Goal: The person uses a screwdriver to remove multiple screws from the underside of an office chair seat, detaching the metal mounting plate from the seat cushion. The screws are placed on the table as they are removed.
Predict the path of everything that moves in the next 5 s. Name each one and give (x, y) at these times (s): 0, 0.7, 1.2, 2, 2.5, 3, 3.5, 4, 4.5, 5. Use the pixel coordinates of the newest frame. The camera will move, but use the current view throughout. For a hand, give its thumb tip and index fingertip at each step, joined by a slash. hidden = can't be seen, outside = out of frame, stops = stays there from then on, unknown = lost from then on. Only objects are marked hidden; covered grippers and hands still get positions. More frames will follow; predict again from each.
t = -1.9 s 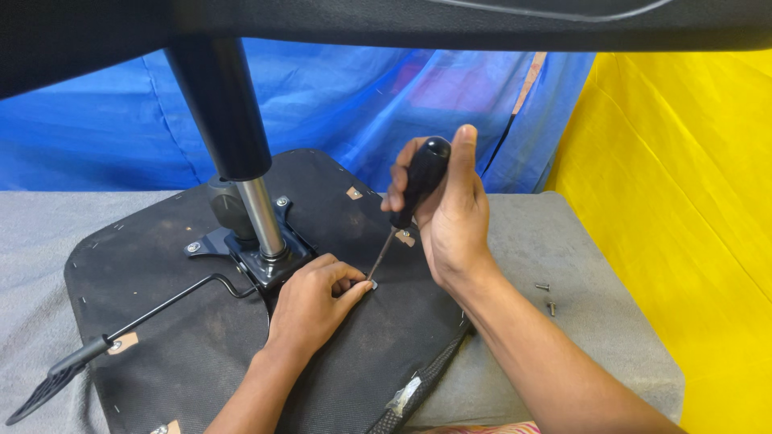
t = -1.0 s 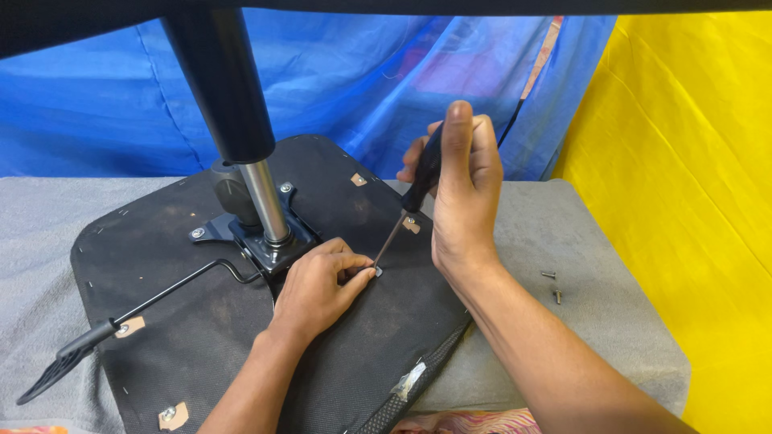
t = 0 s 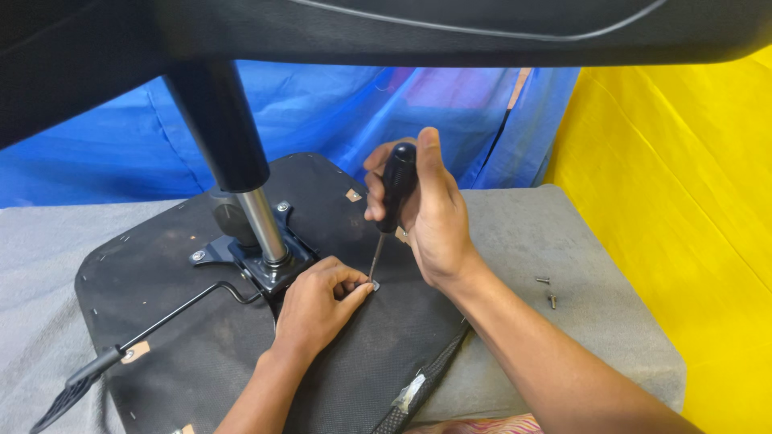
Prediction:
black-handled screwdriver: (388, 217) (395, 218) (392, 221) (391, 221) (407, 217) (394, 221) (391, 214) (391, 215) (383, 220) (386, 223)
right hand: (435, 131)/(373, 168) (434, 125)/(399, 169) (433, 125)/(376, 181) (444, 133)/(386, 179) (471, 125)/(422, 158) (440, 123)/(391, 166) (444, 118)/(379, 160) (440, 122)/(381, 167) (409, 134)/(391, 173) (412, 135)/(388, 173)

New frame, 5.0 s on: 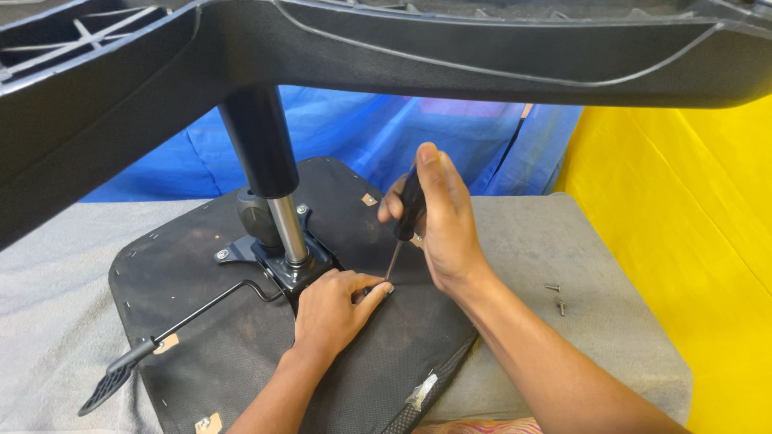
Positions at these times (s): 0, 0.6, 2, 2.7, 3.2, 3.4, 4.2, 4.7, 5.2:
black-handled screwdriver: (405, 225) (412, 227) (415, 228) (450, 227) (471, 228) (466, 229) (434, 229) (425, 224) (416, 223)
right hand: (432, 146)/(406, 179) (472, 140)/(405, 173) (463, 149)/(419, 186) (531, 149)/(462, 180) (581, 153)/(492, 181) (560, 149)/(484, 178) (498, 153)/(451, 182) (483, 145)/(439, 179) (470, 150)/(440, 177)

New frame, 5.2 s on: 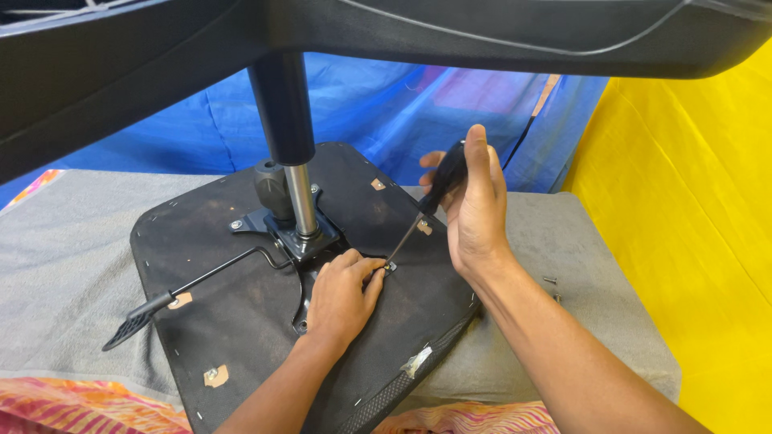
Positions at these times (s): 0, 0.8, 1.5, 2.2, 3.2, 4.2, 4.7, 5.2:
black-handled screwdriver: (428, 203) (426, 206) (427, 200) (412, 203) (427, 205) stops
right hand: (485, 133)/(454, 160) (493, 129)/(426, 166) (485, 129)/(419, 158) (464, 122)/(395, 163) (484, 141)/(421, 170) (472, 148)/(434, 167) (485, 140)/(421, 169) (472, 144)/(435, 166)

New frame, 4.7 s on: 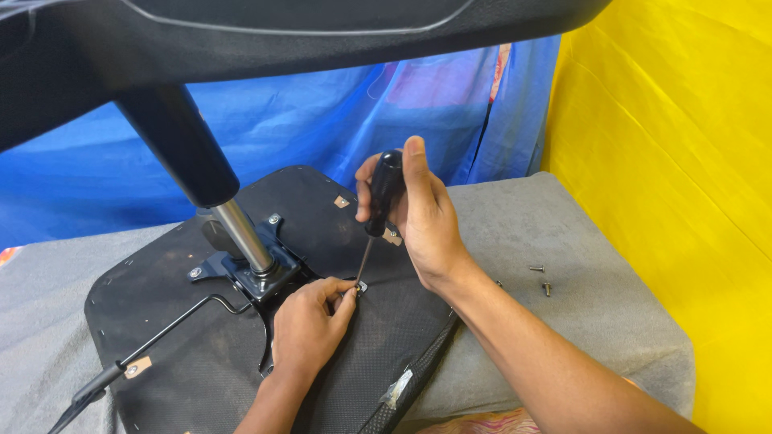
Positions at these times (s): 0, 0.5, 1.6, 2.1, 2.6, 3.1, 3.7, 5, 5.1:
black-handled screwdriver: (376, 221) (374, 225) (380, 227) (381, 232) (377, 222) (378, 232) (388, 228) (480, 302) (480, 302)
left hand: (353, 294)/(351, 287) (351, 295)/(350, 284) (352, 293)/(349, 287) (352, 292)/(351, 284) (351, 292)/(349, 287) (354, 293)/(350, 285) (352, 293)/(348, 290) (357, 279)/(349, 283) (353, 275)/(347, 281)
right hand: (421, 142)/(364, 183) (406, 149)/(377, 178) (437, 144)/(373, 190) (443, 142)/(376, 192) (413, 132)/(383, 175) (416, 138)/(365, 193) (452, 143)/(397, 196) (407, 282)/(420, 308) (410, 283)/(421, 309)

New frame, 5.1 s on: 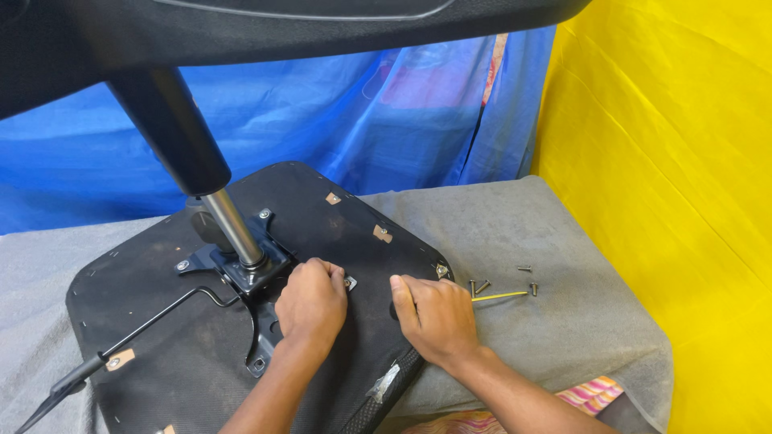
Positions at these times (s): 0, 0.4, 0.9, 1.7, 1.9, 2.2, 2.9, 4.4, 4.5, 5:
black-handled screwdriver: (464, 300) (467, 302) (466, 305) (470, 304) (470, 304) (469, 305) (475, 277) (445, 261) (445, 261) (438, 265)
metal screw: (345, 281) (346, 282) (350, 281) hidden hidden hidden (408, 252) hidden hidden hidden
left hand: (341, 271)/(335, 278) (353, 286)/(336, 286) (343, 283)/(343, 277) (342, 285)/(340, 269) (345, 290)/(338, 275) (359, 261)/(346, 259) (406, 251)/(401, 259) (131, 339)/(137, 361) (160, 347)/(155, 369) (155, 362)/(104, 387)
right hand: (396, 279)/(407, 306) (402, 282)/(411, 305) (403, 284)/(412, 307) (405, 286)/(414, 312) (404, 285)/(413, 310) (399, 280)/(409, 302) (412, 263)/(411, 256) (407, 252)/(408, 238) (401, 255)/(399, 242) (387, 259)/(403, 241)

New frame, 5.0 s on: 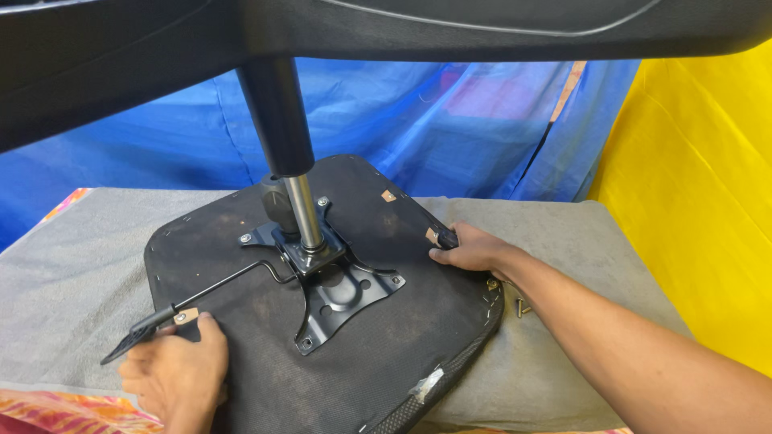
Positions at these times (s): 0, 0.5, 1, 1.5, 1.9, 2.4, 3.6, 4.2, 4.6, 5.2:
black-handled screwdriver: (480, 268) (503, 291) (506, 300) (523, 335) (549, 377) (537, 405) outside outside outside outside
black office chair: (315, 254) (322, 256) (326, 255) (338, 257) (363, 252) (374, 252) (335, 285) (348, 287) (342, 310) (342, 310)
left hand: (208, 318)/(162, 334) (202, 303)/(179, 328) (203, 296)/(168, 329) (219, 283)/(186, 305) (249, 255)/(226, 265) (271, 232)/(245, 234) (274, 321)/(227, 303) (202, 314)/(194, 313) (360, 341)/(358, 341) (489, 402)/(496, 378)
right hand: (431, 255)/(447, 240) (433, 238)/(441, 253) (441, 234)/(450, 251) (464, 250)/(469, 266) (509, 273)/(523, 291) (511, 300)/(514, 321) (522, 361)/(527, 385) (516, 385)/(522, 408) (512, 367)/(528, 389) (602, 324)/(604, 373)

